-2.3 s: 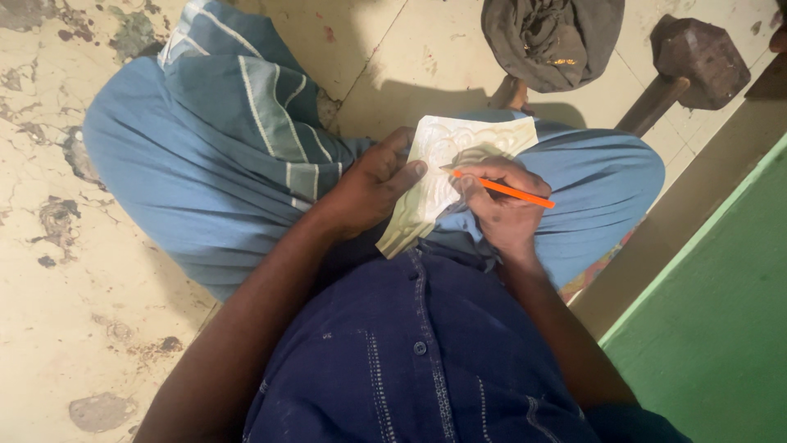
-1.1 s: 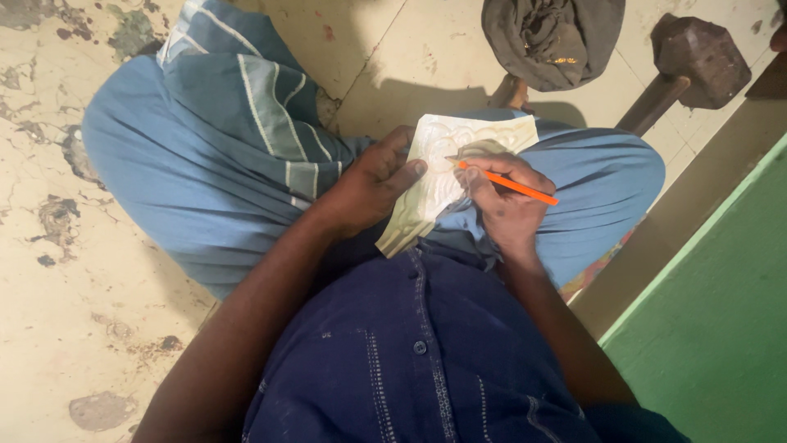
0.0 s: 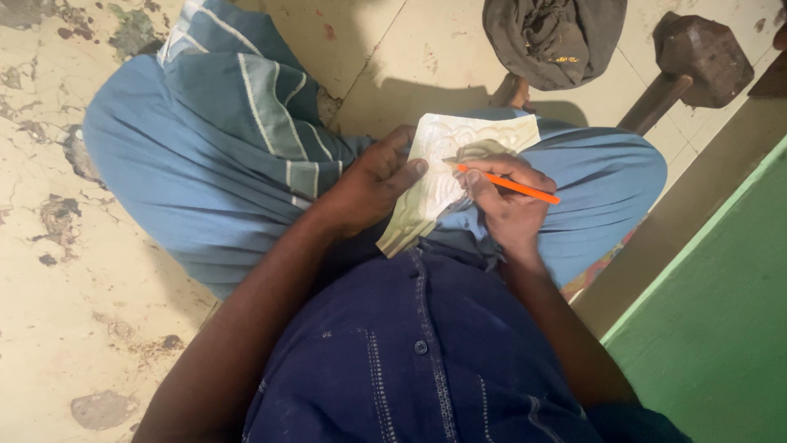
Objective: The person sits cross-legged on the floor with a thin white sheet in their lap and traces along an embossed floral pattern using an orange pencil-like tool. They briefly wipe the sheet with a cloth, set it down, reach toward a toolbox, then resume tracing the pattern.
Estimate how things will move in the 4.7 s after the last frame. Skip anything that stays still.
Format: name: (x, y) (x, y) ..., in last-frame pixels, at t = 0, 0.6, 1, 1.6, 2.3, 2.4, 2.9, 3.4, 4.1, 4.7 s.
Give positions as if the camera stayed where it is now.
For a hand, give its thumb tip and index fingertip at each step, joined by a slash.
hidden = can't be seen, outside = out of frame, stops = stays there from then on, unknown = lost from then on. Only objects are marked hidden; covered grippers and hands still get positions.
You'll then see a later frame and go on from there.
right hand: (473, 173)/(471, 161) (467, 171)/(466, 164) (472, 173)/(473, 166) (476, 171)/(473, 161) (468, 176)/(466, 167) (470, 177)/(467, 168) (471, 172)/(476, 166) (488, 157)/(483, 150) (471, 157)/(471, 149) (472, 156)/(470, 146)

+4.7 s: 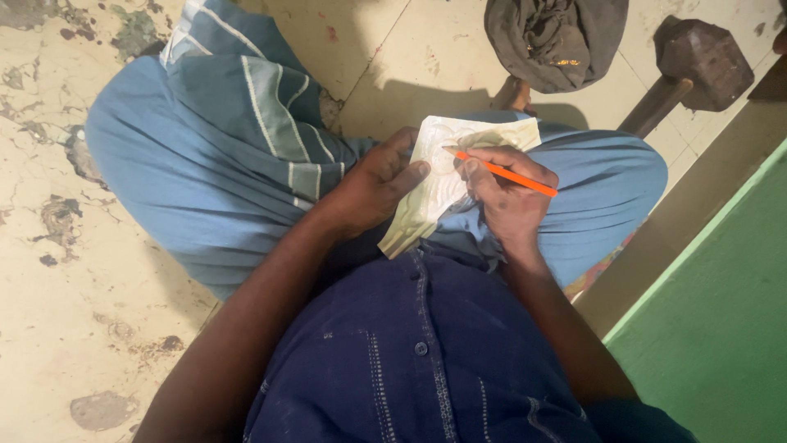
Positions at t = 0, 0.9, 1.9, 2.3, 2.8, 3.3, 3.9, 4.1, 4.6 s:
orange pencil: (503, 172) (501, 174) (499, 175) (500, 175) (506, 172) (511, 175) (513, 178) stops
right hand: (473, 159)/(472, 149) (467, 163)/(466, 153) (465, 164)/(466, 156) (470, 166)/(468, 156) (478, 157)/(475, 147) (482, 160)/(479, 150) (483, 160)/(481, 154) (480, 161)/(479, 153) (487, 165)/(485, 157)

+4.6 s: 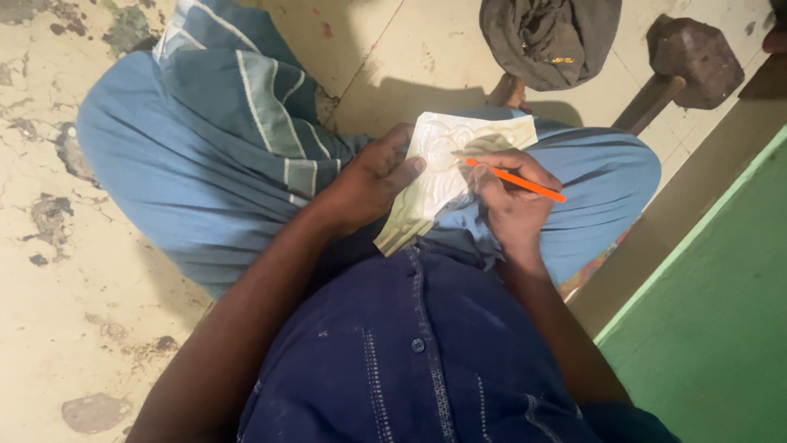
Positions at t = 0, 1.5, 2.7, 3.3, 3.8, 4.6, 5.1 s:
right hand: (483, 162)/(481, 155) (471, 166)/(470, 157) stops

